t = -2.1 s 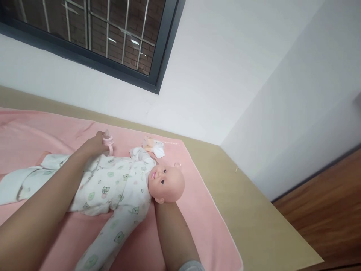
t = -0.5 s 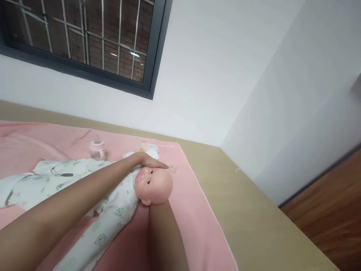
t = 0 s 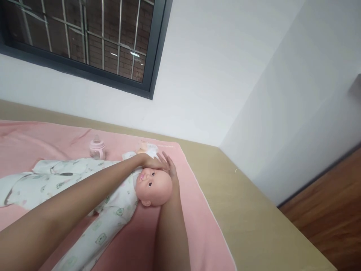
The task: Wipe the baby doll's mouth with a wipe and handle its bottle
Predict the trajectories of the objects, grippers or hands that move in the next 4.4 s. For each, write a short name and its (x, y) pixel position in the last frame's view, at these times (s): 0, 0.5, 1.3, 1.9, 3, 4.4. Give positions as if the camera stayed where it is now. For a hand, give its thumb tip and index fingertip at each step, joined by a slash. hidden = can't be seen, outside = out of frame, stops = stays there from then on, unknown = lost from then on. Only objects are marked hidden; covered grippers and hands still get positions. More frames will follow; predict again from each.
baby doll in white pajamas: (113, 199) (117, 196) (95, 198) stops
white wipe: (152, 151) (152, 151) (152, 151) (146, 146) (137, 183) (143, 176)
left hand: (167, 172)/(166, 171) (166, 167)/(166, 171) (136, 151)/(139, 153) (141, 152)/(145, 147) (142, 178)/(143, 179) (142, 173)/(142, 174)

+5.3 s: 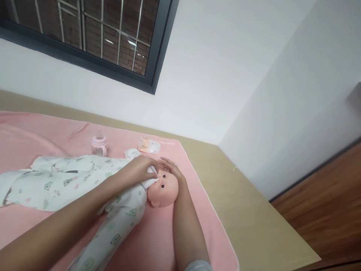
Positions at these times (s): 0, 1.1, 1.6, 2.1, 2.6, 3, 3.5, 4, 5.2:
left hand: (156, 176)/(157, 177) (152, 179)/(153, 180) (150, 180)/(151, 177) (149, 174)/(151, 174) (151, 172)/(152, 172) (154, 175)/(156, 177) (156, 172)/(157, 173) (150, 176)/(152, 177) (152, 171)/(152, 172)

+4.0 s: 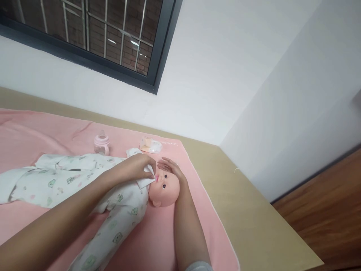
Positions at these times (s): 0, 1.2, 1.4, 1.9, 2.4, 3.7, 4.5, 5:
white wipe: (148, 176) (151, 172) (152, 174) (153, 175) (146, 162) (155, 150) stops
left hand: (152, 176)/(154, 177) (153, 171)/(154, 172) (157, 173)/(157, 174) (157, 172)/(157, 173) (150, 159)/(151, 153) (128, 136)/(125, 138) (105, 145)/(96, 132) (104, 148)/(104, 136)
right hand: (165, 163)/(163, 159) (165, 163)/(164, 160) (165, 163)/(163, 159) (165, 162)/(163, 159) (159, 162)/(152, 164) (163, 155)/(161, 153) (179, 155)/(179, 152) unknown

